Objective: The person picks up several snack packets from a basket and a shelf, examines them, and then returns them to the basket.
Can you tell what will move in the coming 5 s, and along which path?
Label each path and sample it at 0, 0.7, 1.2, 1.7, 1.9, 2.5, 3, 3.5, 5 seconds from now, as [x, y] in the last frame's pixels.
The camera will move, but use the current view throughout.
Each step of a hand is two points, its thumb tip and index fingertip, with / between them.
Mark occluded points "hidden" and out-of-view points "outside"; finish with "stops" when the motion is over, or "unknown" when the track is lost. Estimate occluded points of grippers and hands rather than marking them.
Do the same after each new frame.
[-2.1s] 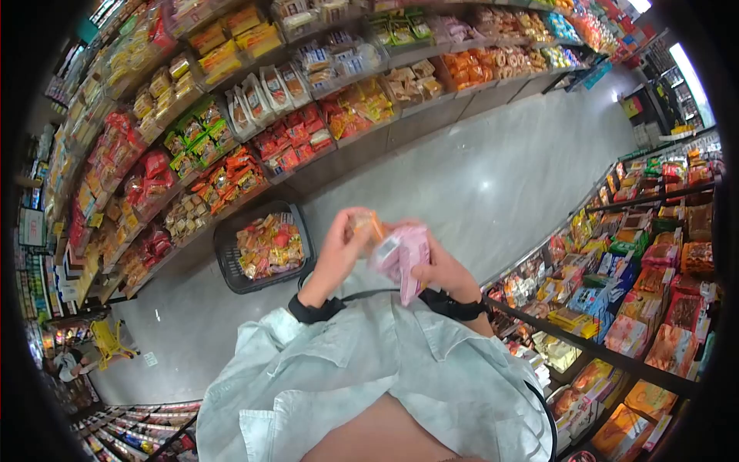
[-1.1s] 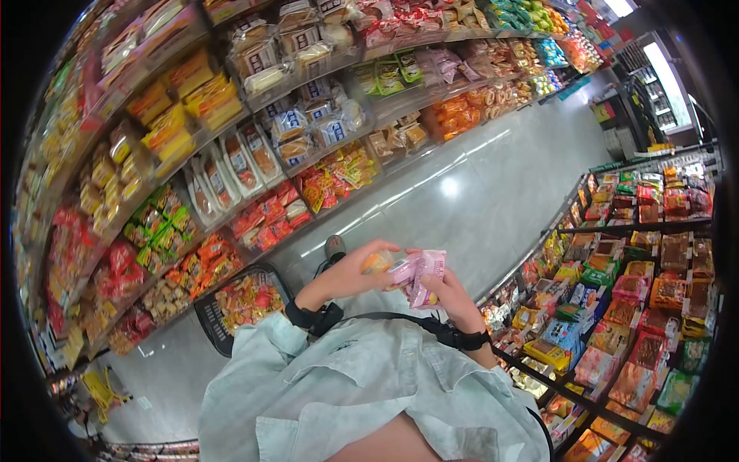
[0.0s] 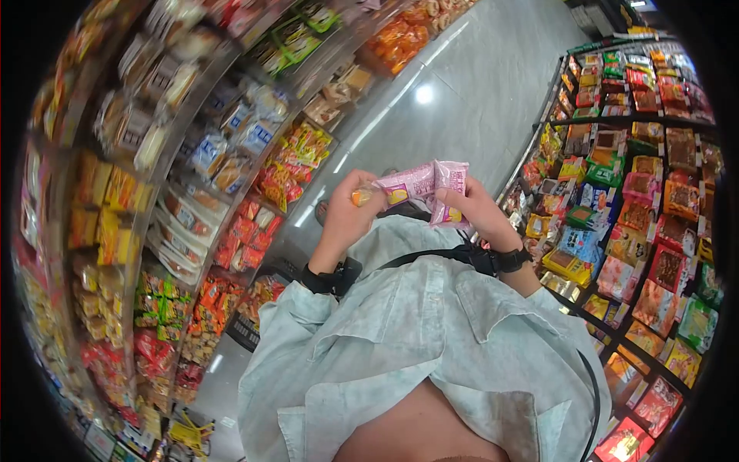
small orange wrapped cake: [361, 196] [473, 97] [439, 29] [396, 2] outside outside outside [396, 1] [362, 30]
pink snack packet: [449, 193] [524, 113] [489, 21] outside outside outside outside outside outside
pink snack packet: [405, 185] [470, 117] [448, 37] [382, 14] [352, 1] [352, 1] [352, 1] [352, 1] hidden
left hand: [383, 196]/[381, 186] [490, 106]/[481, 91] [453, 34]/[437, 14] outside outside outside outside outside [373, 16]/[364, 22]
right hand: [438, 192]/[432, 187] [519, 106]/[510, 104] [481, 16]/[472, 18] outside outside outside outside outside outside

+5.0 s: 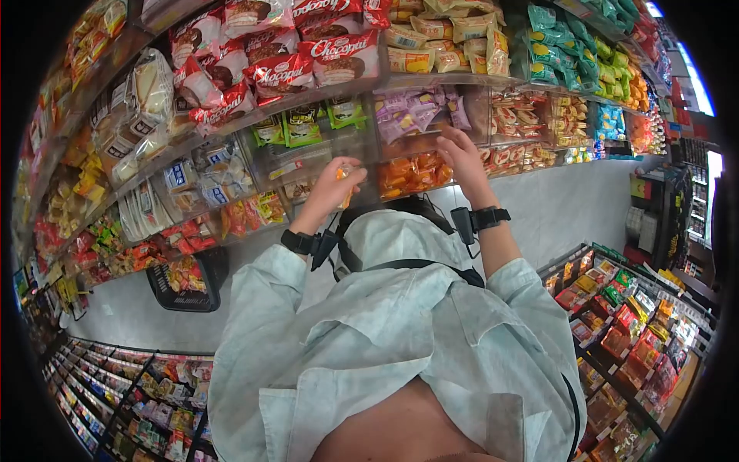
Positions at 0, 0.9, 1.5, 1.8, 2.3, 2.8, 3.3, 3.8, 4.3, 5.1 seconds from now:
small orange wrapped cake: [344, 178] [380, 303] [359, 340] [304, 372] [250, 387] [186, 368] [163, 329] [199, 351] [234, 376] [386, 382]
left hand: [364, 171]/[359, 165] [397, 298]/[388, 289] [353, 342]/[345, 325] [300, 374]/[295, 363] [245, 388]/[248, 386] [188, 376]/[196, 378] [156, 337]/[164, 338] [188, 353]/[195, 355] [220, 375]/[226, 379] [372, 386]/[369, 385]
right hand: [442, 139]/[443, 127] [442, 255]/[435, 250] [359, 358]/[347, 335] [308, 384]/[297, 367] [254, 395]/[251, 386] [186, 372]/[183, 362] [165, 331]/[163, 314] [202, 355]/[202, 342] [241, 380]/[241, 369] [400, 383]/[398, 373]

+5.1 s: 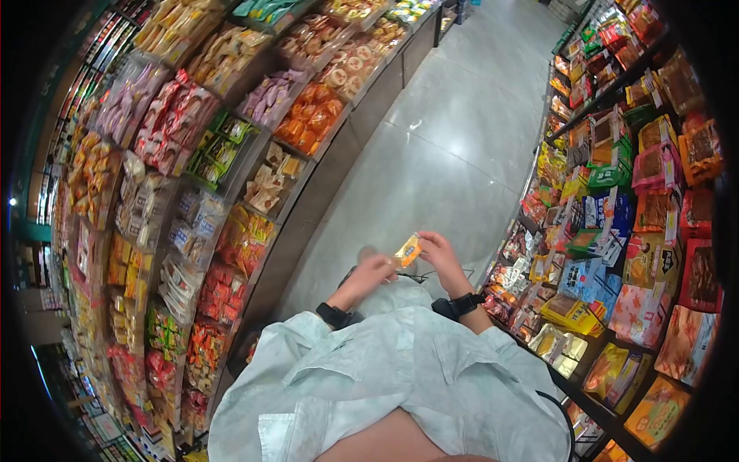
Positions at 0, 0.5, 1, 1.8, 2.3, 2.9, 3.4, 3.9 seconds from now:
small orange wrapped cake: [408, 251] [431, 175] [372, 117] [341, 159] [342, 190] [326, 328] [301, 386] [256, 396]
left hand: [393, 264]/[394, 269] [411, 183]/[411, 181] [358, 129]/[355, 132] [347, 172]/[353, 178] [353, 201]/[356, 211] [330, 344]/[335, 345] [313, 395]/[321, 395] [265, 402]/[273, 405]
right hand: [421, 238]/[416, 235] [450, 167]/[445, 169] [384, 103]/[381, 108] [329, 144]/[333, 150] [322, 181]/[326, 186] [314, 317]/[314, 317] [285, 383]/[289, 380] [242, 394]/[250, 393]

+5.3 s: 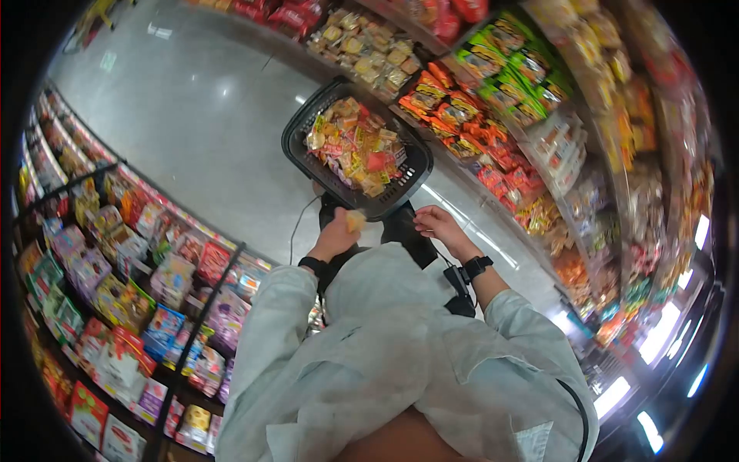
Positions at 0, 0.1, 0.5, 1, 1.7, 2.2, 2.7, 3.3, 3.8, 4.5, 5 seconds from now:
small orange wrapped cake: [354, 219] [339, 218] [358, 223] [339, 224] [337, 219] [345, 196] [289, 175] [359, 256] [398, 305] [484, 300] [495, 277]
bunch of red and yellow snack packets: [380, 162] [380, 162] [380, 162] [373, 143] [373, 143] [405, 182] [484, 272] [448, 317] [427, 339] [470, 333] [494, 325]
left hand: [359, 232]/[346, 219] [349, 226]/[334, 222] [362, 226]/[350, 225] [346, 228]/[335, 225] [343, 223]/[331, 221] [353, 202]/[338, 199] [299, 179]/[298, 178] [360, 242]/[366, 248] [405, 296]/[403, 297] [491, 303]/[485, 299] [504, 270]/[498, 277]
right hand: [422, 216]/[417, 215] [412, 203]/[410, 204] [376, 151]/[377, 137] [360, 141]/[359, 116] [367, 141]/[362, 125] [404, 177]/[402, 155] [490, 308]/[497, 290] [453, 366]/[461, 350] [442, 385]/[445, 370] [488, 367]/[494, 355] [520, 354]/[522, 343]

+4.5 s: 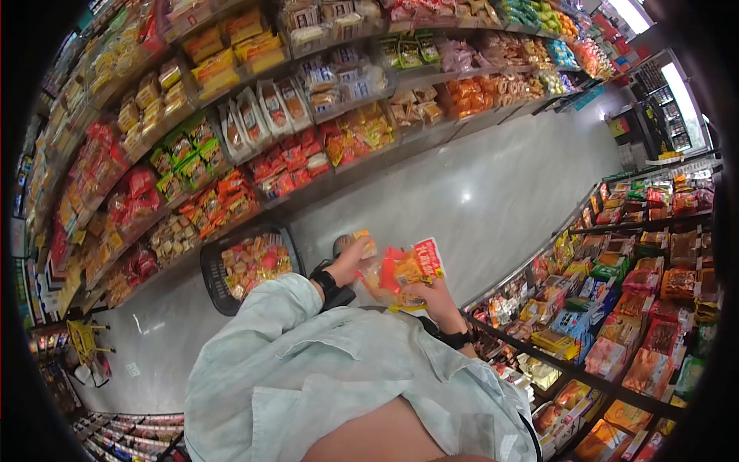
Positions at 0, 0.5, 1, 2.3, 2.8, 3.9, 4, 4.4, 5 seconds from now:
small orange wrapped cake: [365, 244] [356, 219] [411, 163] [536, 96] [513, 100] [499, 344] [493, 348] [440, 398] [273, 410]
bunch of red and yellow snack packets: [404, 274] [416, 225] [475, 168] [567, 121] [556, 106] [520, 230] [511, 253] [418, 346] [269, 385]
left hand: [369, 238]/[372, 240] [355, 205]/[360, 215] [410, 150]/[416, 161] [538, 92]/[536, 99] [514, 96]/[513, 98] [493, 354]/[493, 342] [487, 358]/[486, 347] [448, 397]/[423, 393] [276, 411]/[262, 402]
right hand: [406, 289]/[403, 272] [419, 236]/[415, 225] [478, 176]/[472, 170] [571, 121]/[567, 119] [561, 109]/[554, 107] [527, 226]/[510, 226] [517, 249]/[497, 250] [431, 344]/[414, 348] [270, 394]/[268, 389]

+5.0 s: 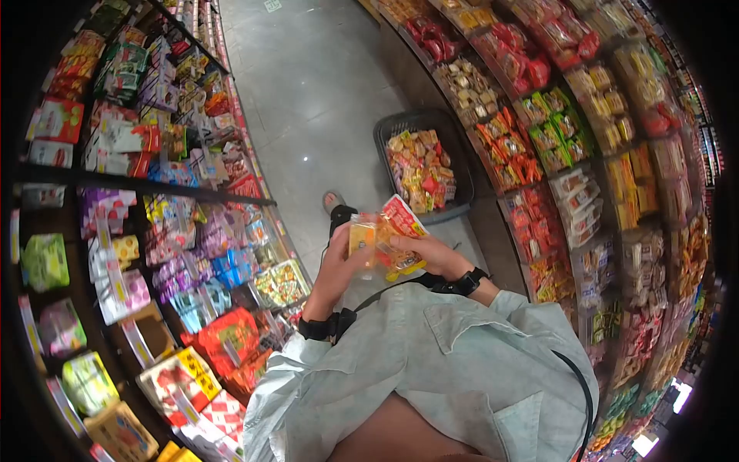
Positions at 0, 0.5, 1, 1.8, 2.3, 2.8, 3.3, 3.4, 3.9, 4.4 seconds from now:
small orange wrapped cake: [363, 239] [303, 58] outside outside outside hidden hidden hidden hidden hidden
bunch of red and yellow snack packets: [398, 237] [346, 60] outside outside outside outside [400, 18] [398, 21] [397, 13] outside
left hand: [369, 248]/[368, 223] [302, 58]/[310, 57] outside outside outside outside outside outside outside outside
right hand: [391, 240]/[380, 228] [341, 53]/[339, 59] outside outside outside outside [410, 18]/[417, 24] [406, 22]/[413, 27] [403, 14]/[409, 20] outside

